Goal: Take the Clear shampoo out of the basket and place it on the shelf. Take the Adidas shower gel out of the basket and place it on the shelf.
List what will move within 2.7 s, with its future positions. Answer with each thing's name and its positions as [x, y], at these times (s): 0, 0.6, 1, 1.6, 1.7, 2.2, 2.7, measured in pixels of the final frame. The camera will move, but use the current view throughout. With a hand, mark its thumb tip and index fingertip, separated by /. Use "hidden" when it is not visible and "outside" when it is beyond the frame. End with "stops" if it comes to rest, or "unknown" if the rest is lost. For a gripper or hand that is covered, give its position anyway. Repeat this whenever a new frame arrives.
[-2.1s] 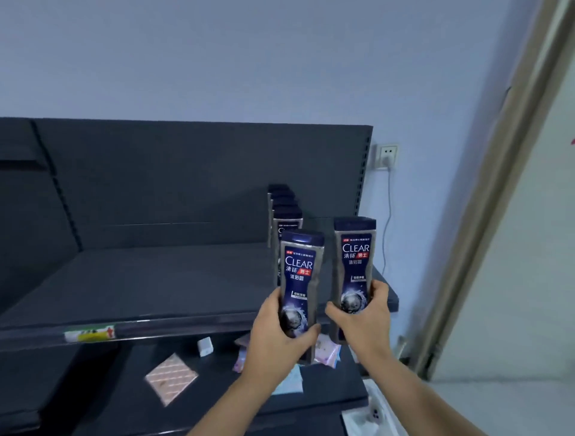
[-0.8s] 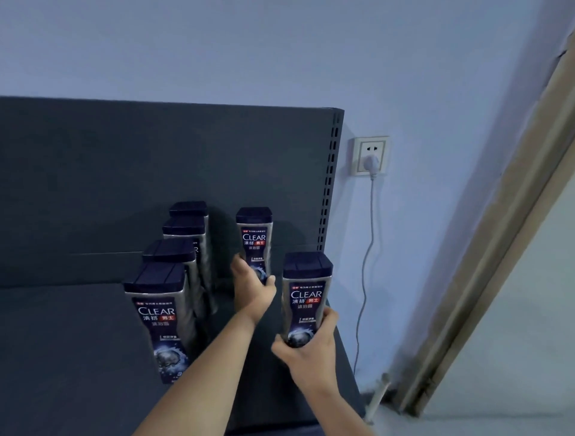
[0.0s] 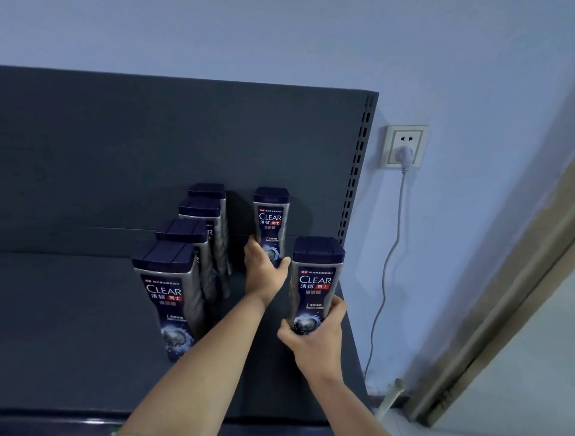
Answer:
navy and grey Clear bottle: [270, 232] [250, 214] stops
navy and grey Clear bottle: [314, 295] [278, 257] [264, 250] [258, 264] stops
left hand: [283, 243]/[251, 241] [255, 331]/[240, 293] [258, 333]/[256, 289] outside/[174, 392] outside unknown
right hand: [282, 326]/[315, 297] [254, 286]/[288, 267] [243, 281]/[288, 263] [218, 400]/[238, 340] outside/[176, 378] outside unknown

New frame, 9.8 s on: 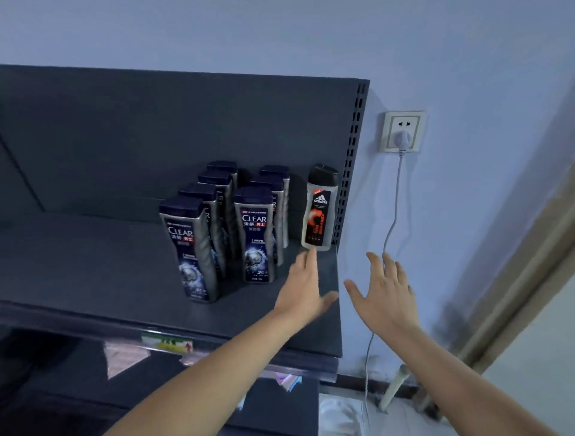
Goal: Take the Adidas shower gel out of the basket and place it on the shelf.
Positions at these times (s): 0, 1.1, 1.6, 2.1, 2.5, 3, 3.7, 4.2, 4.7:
left hand: [337, 289]/[313, 242] outside unknown
right hand: [348, 277]/[371, 251] outside outside outside outside outside outside outside outside

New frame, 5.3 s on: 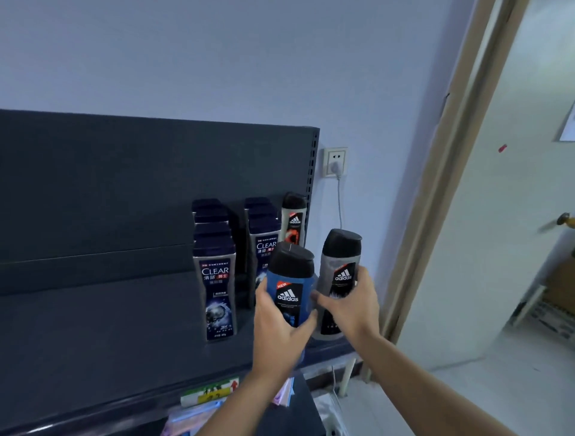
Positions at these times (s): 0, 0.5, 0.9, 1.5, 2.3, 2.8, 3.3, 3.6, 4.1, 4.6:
blue Adidas bottle: [289, 301] [304, 278] [308, 267] [314, 252] [311, 253] stops
grey Adidas bottle: [337, 284] [325, 242] [324, 228] [326, 217] stops
left hand: [318, 312]/[284, 277] [324, 289]/[294, 261] [322, 282]/[297, 257] [326, 266]/[298, 240] [314, 298]/[292, 257] [303, 292]/[289, 276] [303, 291]/[291, 269] [303, 292]/[292, 269] [302, 293]/[292, 268] [297, 310]/[296, 293]
right hand: [310, 294]/[339, 274] [302, 259]/[319, 249] [293, 250]/[308, 236] [314, 260]/[318, 242] [319, 274]/[317, 255] [314, 287]/[312, 279] [313, 286]/[311, 274] [314, 286]/[313, 278] [317, 289]/[312, 277] [331, 296]/[331, 286]

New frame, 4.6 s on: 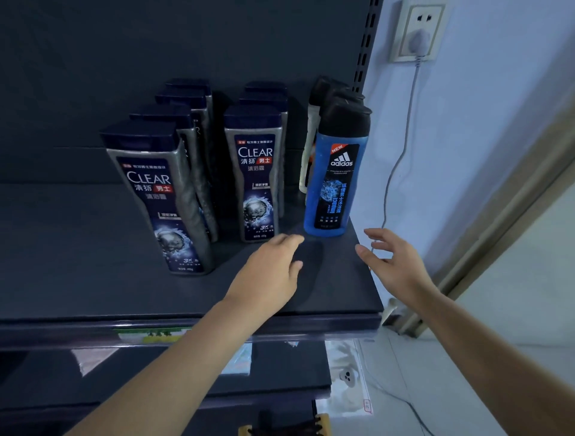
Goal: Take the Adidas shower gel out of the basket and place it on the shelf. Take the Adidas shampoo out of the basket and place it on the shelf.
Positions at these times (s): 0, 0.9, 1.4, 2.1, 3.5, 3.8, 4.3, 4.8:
left hand: [299, 255]/[304, 231] outside unknown
right hand: [358, 245]/[363, 230] outside unknown

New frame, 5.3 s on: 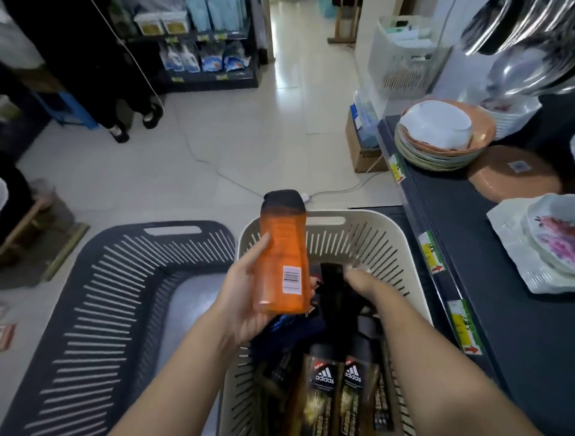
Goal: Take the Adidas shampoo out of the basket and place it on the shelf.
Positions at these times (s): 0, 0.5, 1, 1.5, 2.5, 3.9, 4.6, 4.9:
orange Adidas bottle: [283, 253] [299, 272] [256, 280] outside hidden hidden hidden hidden
orange Adidas bottle: hidden [346, 272] [365, 298] hidden hidden hidden hidden hidden
left hand: [275, 235]/[308, 254] [325, 269]/[320, 274] [279, 271]/[289, 269] outside unknown
right hand: [340, 272]/[335, 276] [329, 269]/[345, 269] [379, 243]/[386, 252] unknown

